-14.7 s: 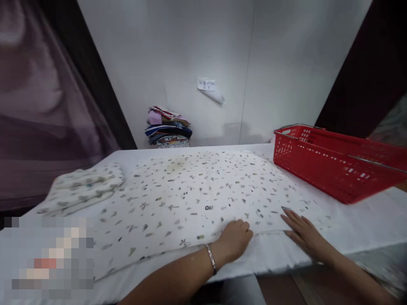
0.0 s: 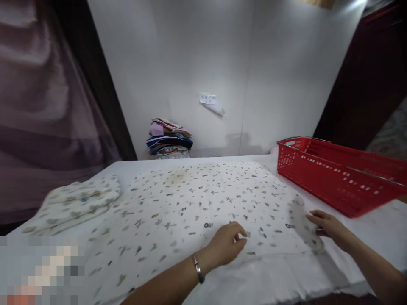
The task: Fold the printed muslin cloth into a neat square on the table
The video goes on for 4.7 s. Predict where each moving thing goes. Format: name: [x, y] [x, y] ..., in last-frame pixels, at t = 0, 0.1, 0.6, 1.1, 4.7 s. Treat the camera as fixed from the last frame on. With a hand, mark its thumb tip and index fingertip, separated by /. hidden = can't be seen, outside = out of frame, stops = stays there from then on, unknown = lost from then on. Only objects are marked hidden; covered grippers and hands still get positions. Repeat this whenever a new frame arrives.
white printed muslin cloth: [194, 212] [189, 210] [182, 203] [189, 199] [127, 224]
left hand: [244, 241]/[247, 240] [263, 230]/[263, 232] [270, 213]/[268, 217] [268, 224]/[272, 221] [46, 300]/[64, 287]
right hand: [302, 213]/[303, 215] [293, 214]/[292, 215] [269, 228]/[269, 225] [255, 173]/[257, 174] unknown

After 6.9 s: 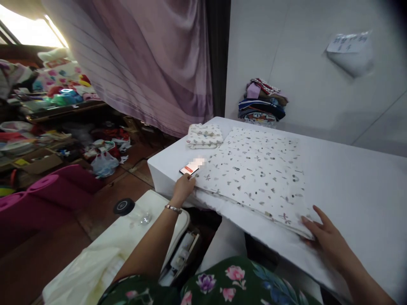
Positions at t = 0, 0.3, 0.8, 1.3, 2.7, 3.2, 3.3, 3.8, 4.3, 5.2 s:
white printed muslin cloth: [256, 171] [258, 171] [270, 177] [280, 188] hidden hidden outside [310, 175] [305, 177] [313, 180]
left hand: [193, 179]/[193, 180] [195, 179]/[192, 179] [216, 197]/[211, 196] [240, 218]/[231, 199] unknown

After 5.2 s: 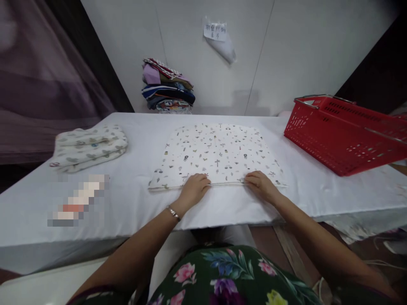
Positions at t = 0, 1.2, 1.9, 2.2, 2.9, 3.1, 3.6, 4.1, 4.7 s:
left hand: [209, 186]/[210, 185] [215, 184]/[214, 184] [215, 182]/[215, 183] [213, 181]/[214, 183] [215, 184]/[214, 183] [214, 180]/[214, 182] [214, 181]/[215, 181] [223, 183]/[223, 185] [223, 185]/[224, 187]
right hand: [247, 182]/[243, 183] [246, 183]/[242, 182] [248, 181]/[245, 183] [247, 182]/[244, 183] [245, 183]/[243, 183] [246, 181]/[244, 182] [246, 180]/[244, 182] [246, 180]/[244, 181] [241, 188]/[239, 182]

